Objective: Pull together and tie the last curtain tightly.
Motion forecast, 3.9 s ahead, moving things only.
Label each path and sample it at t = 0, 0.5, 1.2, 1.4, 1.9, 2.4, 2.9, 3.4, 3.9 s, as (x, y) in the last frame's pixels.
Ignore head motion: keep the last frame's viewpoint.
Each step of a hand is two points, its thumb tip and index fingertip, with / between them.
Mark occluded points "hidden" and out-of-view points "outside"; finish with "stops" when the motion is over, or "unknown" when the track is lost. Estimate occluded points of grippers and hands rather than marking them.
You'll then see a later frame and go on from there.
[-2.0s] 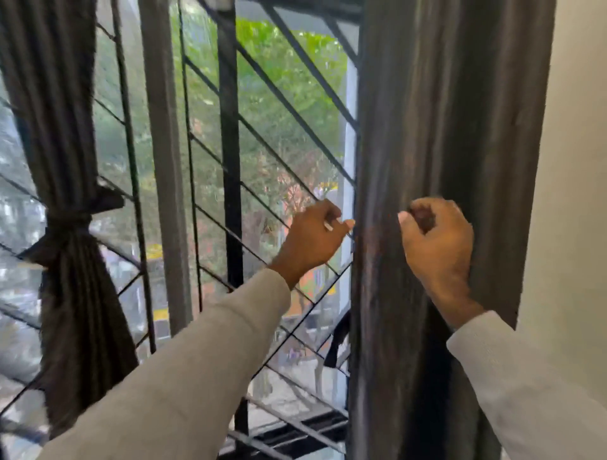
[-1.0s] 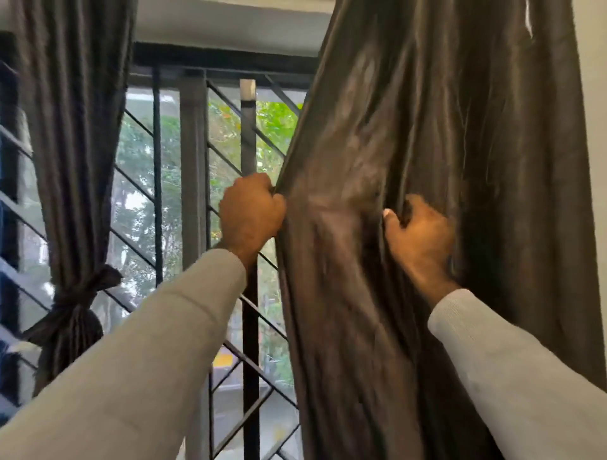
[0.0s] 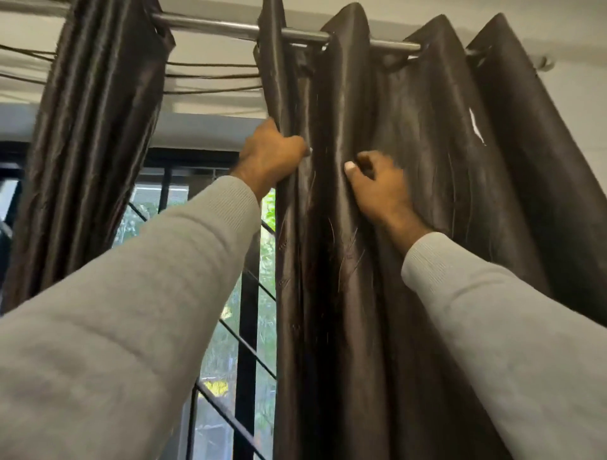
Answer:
dark brown curtain: (379, 304) (382, 245) (360, 231) (337, 231) (347, 234) (351, 228) (332, 242) (366, 286) (349, 395)
left hand: (310, 144)/(293, 133) (297, 102)/(290, 93) (318, 81)/(310, 83) (299, 82)/(297, 82) (296, 16)/(300, 48) (278, 13)/(281, 35) (267, 40)/(295, 86) (282, 149)/(317, 178) (281, 320)/(333, 337)
right hand: (345, 164)/(352, 160) (433, 130)/(448, 123) (398, 127)/(403, 117) (332, 121)/(324, 119) (403, 37)/(363, 78) (398, 32)/(364, 56) (418, 67)/(371, 95) (419, 165)/(372, 179) (382, 328)/(343, 341)

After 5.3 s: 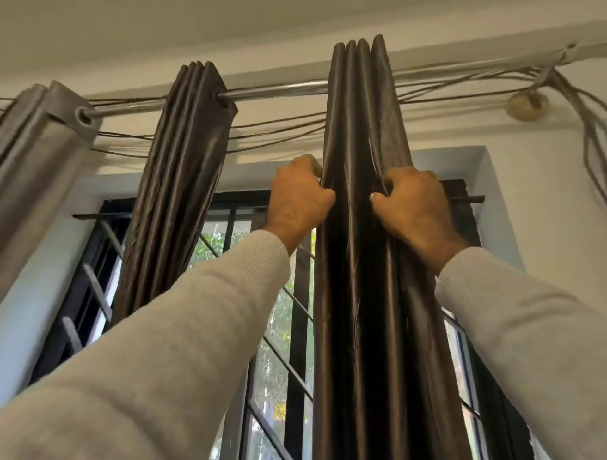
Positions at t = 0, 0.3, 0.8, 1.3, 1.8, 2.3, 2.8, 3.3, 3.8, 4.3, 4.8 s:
dark brown curtain: (370, 304) (378, 355) (389, 445) outside outside outside outside outside outside outside outside
left hand: (330, 190)/(323, 177) (343, 274)/(338, 260) (331, 449)/(323, 440) outside outside outside outside outside outside outside outside
right hand: (373, 192)/(386, 192) (388, 276)/(380, 252) outside outside outside outside outside outside outside outside outside

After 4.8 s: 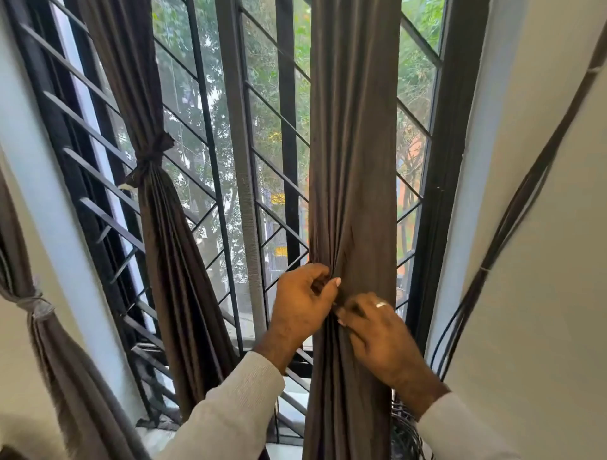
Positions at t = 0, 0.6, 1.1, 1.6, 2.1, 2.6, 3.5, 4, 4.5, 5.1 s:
dark brown curtain: (353, 209) (357, 214) (351, 216) (349, 218) (335, 219) (328, 223) (335, 225) (338, 225) (324, 222) (335, 227)
dark fabric curtain tieback: (278, 252) (278, 252) (278, 252) (278, 252) (278, 252) (278, 252) (278, 252) (278, 252) (278, 252) (368, 283)
left hand: (337, 279)/(333, 282) (329, 277)/(330, 276) (340, 273)/(339, 275) (335, 276)/(332, 279) (329, 273)/(323, 285) (330, 273)/(319, 285) (311, 271)/(306, 276) (335, 274)/(335, 281) (315, 278)/(323, 260) (333, 274)/(323, 281)
right hand: (348, 322)/(339, 302) (383, 275)/(390, 264) (355, 319)/(352, 289) (371, 289)/(382, 269) (349, 308)/(347, 295) (336, 314)/(337, 311) (364, 293)/(370, 294) (333, 328)/(334, 300) (349, 297)/(343, 290) (342, 308)/(342, 298)

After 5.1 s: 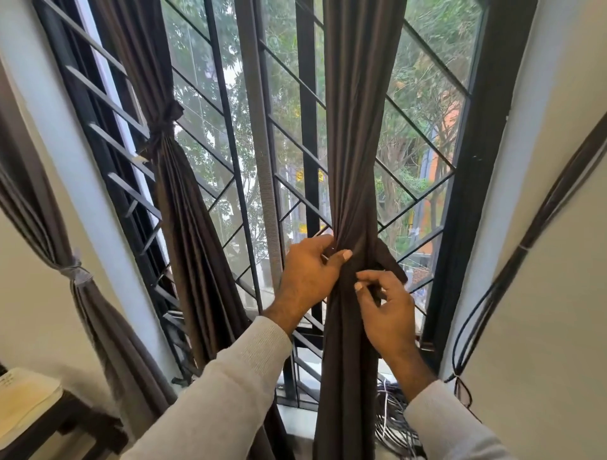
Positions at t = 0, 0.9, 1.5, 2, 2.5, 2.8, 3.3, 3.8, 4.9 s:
dark brown curtain: (354, 199) (353, 202) (370, 200) (372, 191) (383, 189) (392, 186) (384, 185) (391, 186) (399, 180)
dark fabric curtain tieback: (387, 259) (378, 264) (384, 269) (392, 268) (400, 277) (403, 278) (382, 273) (390, 282) (403, 253)
left hand: (350, 249)/(340, 257) (352, 251)/(345, 260) (365, 266)/(371, 249) (370, 256)/(365, 240) (355, 240)/(363, 244) (346, 285)/(357, 283) (352, 264)/(344, 275) (376, 229)/(359, 251) (386, 265)/(421, 208)
right hand: (360, 285)/(360, 275) (363, 291)/(357, 275) (374, 277)/(385, 273) (391, 274)/(400, 272) (371, 273)/(390, 280) (372, 274)/(391, 278) (363, 268)/(372, 273) (368, 285)/(374, 296) (397, 261)/(425, 217)

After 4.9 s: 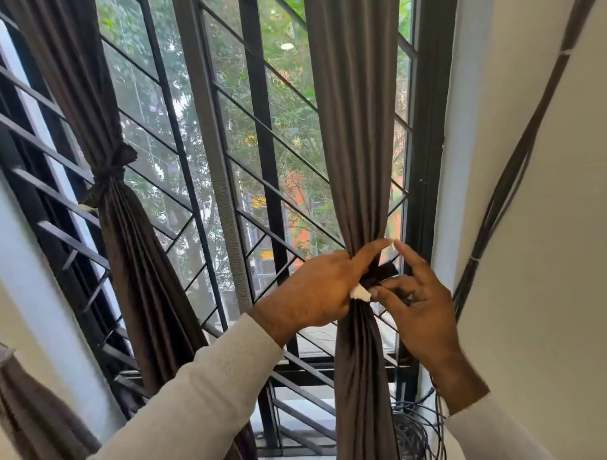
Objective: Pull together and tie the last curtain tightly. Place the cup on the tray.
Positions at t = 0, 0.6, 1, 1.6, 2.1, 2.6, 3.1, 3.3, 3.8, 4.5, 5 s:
dark brown curtain: (362, 209) (362, 207) (360, 203) (364, 202) (356, 208) (351, 219) (345, 239) stops
left hand: (362, 294)/(388, 236) (363, 287)/(367, 259) (364, 280)/(369, 257) (369, 295)/(364, 282) (349, 288)/(347, 291) (315, 312)/(311, 316) (287, 325)/(285, 318) (278, 354)/(275, 349) (265, 424)/(268, 422) outside/(309, 456) outside
right hand: (372, 290)/(393, 245) (376, 270)/(376, 273) (378, 270)/(376, 269) (378, 252)/(374, 270) (381, 254)/(378, 271) (368, 245)/(370, 259) (351, 279)/(353, 292) (336, 329)/(338, 341) (287, 428)/(285, 440) outside outside

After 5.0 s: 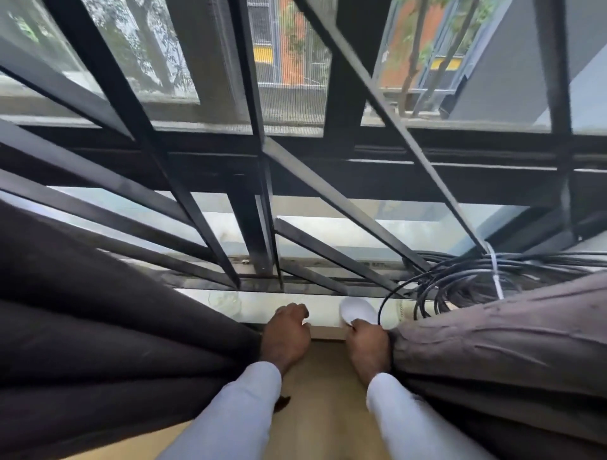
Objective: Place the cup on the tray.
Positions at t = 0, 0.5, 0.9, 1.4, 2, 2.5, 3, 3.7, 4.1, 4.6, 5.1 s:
small white cup: (358, 311) (335, 401) outside hidden outside outside outside outside outside outside hidden
left hand: (307, 322)/(307, 314) (270, 410)/(271, 414) outside unknown
right hand: (352, 330)/(354, 332) (345, 453)/outside outside unknown

